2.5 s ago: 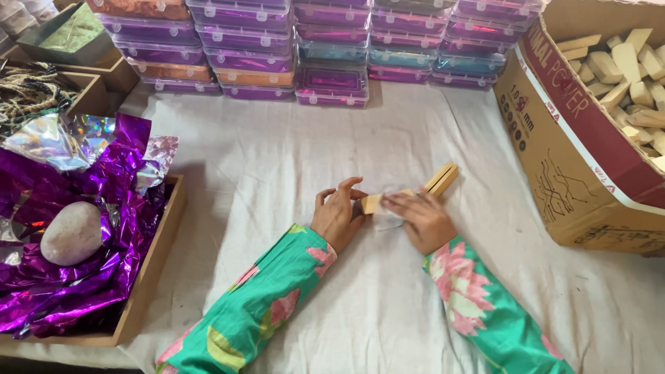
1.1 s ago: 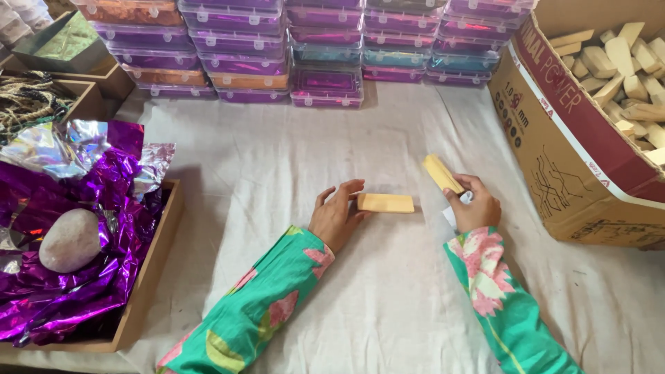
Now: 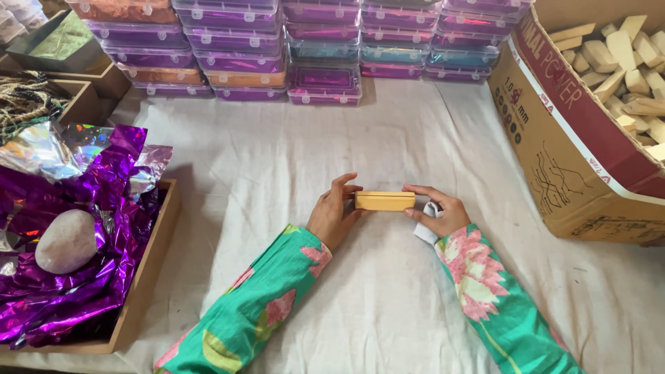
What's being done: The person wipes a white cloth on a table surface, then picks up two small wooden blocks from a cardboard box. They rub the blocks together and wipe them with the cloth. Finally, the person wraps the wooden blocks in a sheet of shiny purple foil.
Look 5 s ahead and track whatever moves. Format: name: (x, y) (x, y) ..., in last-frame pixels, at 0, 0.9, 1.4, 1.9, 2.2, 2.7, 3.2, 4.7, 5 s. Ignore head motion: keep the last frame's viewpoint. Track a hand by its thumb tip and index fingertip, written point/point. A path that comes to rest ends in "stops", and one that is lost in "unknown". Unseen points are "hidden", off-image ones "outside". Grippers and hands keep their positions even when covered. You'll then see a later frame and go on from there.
small white cloth: (427, 224) (426, 224) (427, 223) (427, 223) (425, 224) (445, 208) (384, 219) (438, 169) (439, 176)
left hand: (362, 212)/(356, 175) (362, 209)/(347, 173) (361, 209)/(350, 177) (360, 209)/(346, 173) (358, 207)/(345, 178) (366, 203)/(344, 171) (381, 238)/(386, 236) (42, 224)/(47, 217) (108, 159)/(80, 145)
right hand: (408, 214)/(408, 189) (408, 211)/(409, 185) (411, 209)/(410, 185) (411, 208)/(413, 184) (409, 208)/(412, 185) (459, 185)/(461, 175) (381, 246)/(390, 214) (431, 179)/(437, 181) (429, 188)/(433, 183)

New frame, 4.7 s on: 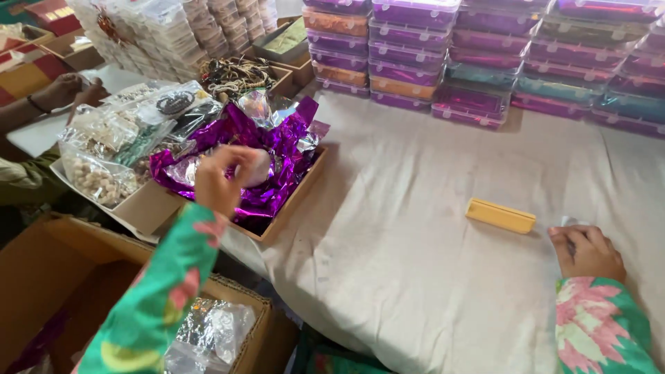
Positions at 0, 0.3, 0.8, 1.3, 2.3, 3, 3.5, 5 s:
purple and silver foil sheet: (290, 127) (290, 127) (287, 118) (293, 45) (549, 207) (500, 210) (511, 218) (519, 208)
left hand: (252, 157)/(255, 155) (287, 133)/(274, 121) (294, 119)/(285, 113) (284, 43)/(275, 54) (487, 234)/(496, 214) (447, 186)/(436, 154) (451, 192)/(454, 167) (445, 186)/(448, 163)
right hand: (554, 233)/(563, 238) (548, 241)/(556, 239) (549, 242)/(554, 235) (547, 243)/(554, 235) (570, 236)/(573, 233) (542, 247)/(541, 238) (541, 249)/(534, 245) (585, 240)/(592, 237)

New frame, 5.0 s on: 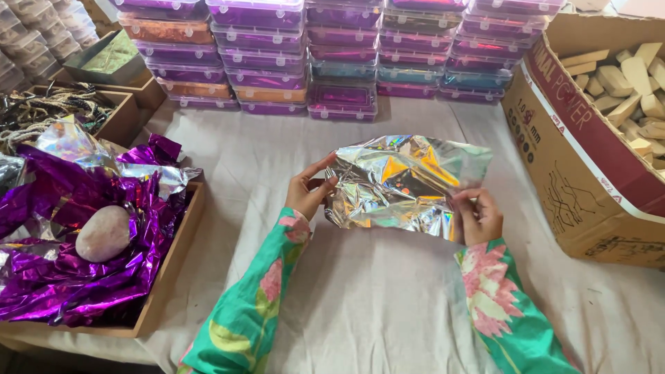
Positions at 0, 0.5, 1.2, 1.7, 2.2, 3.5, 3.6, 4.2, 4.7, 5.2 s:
purple and silver foil sheet: (405, 187) (391, 187) (391, 195) (391, 194) (387, 196) (356, 187) (366, 185) (362, 163) (340, 162) (343, 165)
left hand: (336, 182)/(333, 157) (334, 193)/(323, 149) (326, 217)/(324, 154) (322, 211)/(326, 164) (323, 216)/(324, 157) (396, 241)/(384, 207) (387, 236)/(384, 207) (354, 201)/(362, 189) (346, 204)/(361, 185) (344, 205)/(363, 186)
right hand: (461, 198)/(465, 194) (447, 213)/(453, 174) (449, 227)/(460, 172) (445, 229)/(460, 171) (444, 230)/(461, 172) (369, 289)/(396, 212) (372, 279)/(396, 213) (410, 223)/(420, 195) (411, 219)/(415, 197) (419, 220)/(423, 198)

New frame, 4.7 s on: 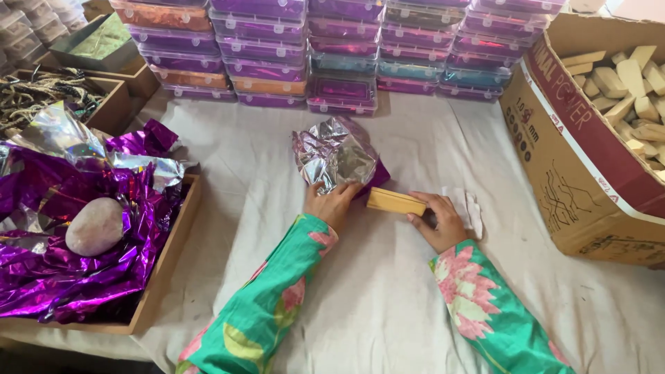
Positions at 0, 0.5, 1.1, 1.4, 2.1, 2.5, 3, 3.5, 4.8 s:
small wooden block: (396, 205) (403, 203) (410, 191) (399, 204) (391, 213) (387, 215) (386, 216) (390, 218) hidden
small wooden block: (399, 195) (406, 193) (414, 184) (403, 195) (392, 205) (389, 204) (387, 205) (394, 206) hidden
purple and silver foil sheet: (338, 158) (341, 160) (390, 183) (388, 174) (389, 180) (389, 180) (389, 180) (390, 182) (384, 190)
left hand: (343, 199)/(358, 181) (341, 201)/(361, 182) (396, 248)/(390, 235) (378, 223)/(372, 218) (371, 223)/(364, 198) (369, 217)/(359, 198) (365, 226)/(368, 195) (381, 242)/(385, 199) (384, 242)/(379, 218)
right hand: (408, 216)/(412, 193) (415, 217)/(420, 195) (425, 207)/(436, 185) (413, 218)/(415, 195) (407, 224)/(409, 200) (410, 221)/(413, 195) (405, 229)/(410, 197) (405, 226)/(410, 197) (406, 226)/(405, 212)

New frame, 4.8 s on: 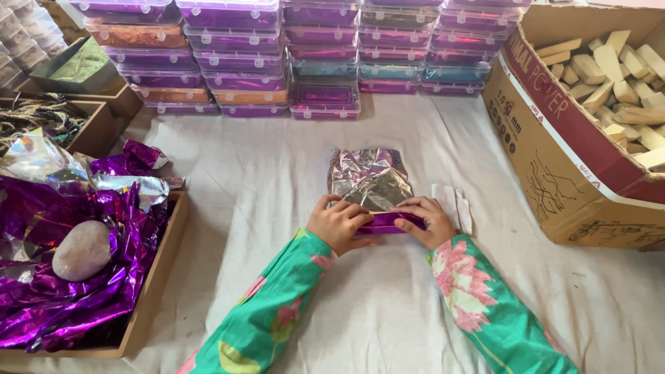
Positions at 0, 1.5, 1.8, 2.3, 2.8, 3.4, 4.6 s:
purple and silver foil sheet: (371, 190) (374, 195) (376, 195) (379, 196) (378, 201) (375, 203) (377, 208)
left hand: (375, 242)/(369, 219) (373, 236)/(372, 203) (376, 236)/(372, 198) (366, 233)/(377, 202) (369, 240)/(372, 201) (371, 243)/(369, 211) (370, 227)/(362, 214)
right hand: (396, 224)/(395, 210) (386, 232)/(388, 204) (386, 231)/(389, 207) (389, 226)/(389, 201) (388, 232)/(392, 205) (389, 233)/(397, 209) (394, 220)/(404, 211)

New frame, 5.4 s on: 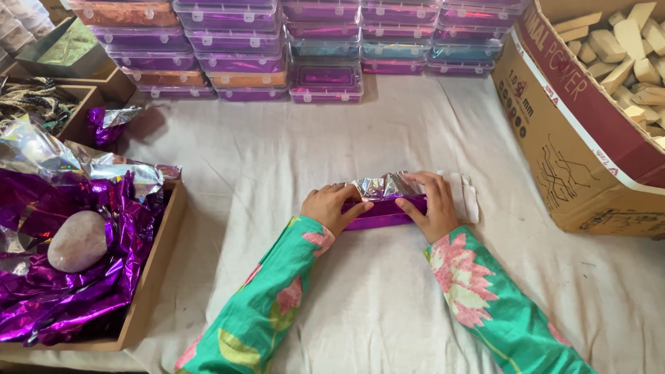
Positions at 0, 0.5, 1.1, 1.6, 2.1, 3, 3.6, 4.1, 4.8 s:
purple and silver foil sheet: (383, 203) (379, 202) (380, 206) (385, 207) (390, 208) (391, 209) (386, 208) (378, 211) (372, 210)
left hand: (372, 207)/(357, 203) (363, 199)/(354, 194) (366, 203)/(363, 176) (372, 223)/(367, 201) (368, 225)/(366, 211) (368, 222)/(366, 210) (366, 214)/(363, 202) (365, 215)/(363, 202) (332, 183)/(324, 173)
right hand: (398, 198)/(409, 179) (390, 217)/(396, 194) (389, 221)/(395, 195) (389, 220)/(395, 196) (388, 219)/(399, 184) (404, 214)/(418, 170) (414, 204)/(418, 200) (389, 223)/(388, 199) (388, 221)/(389, 198)

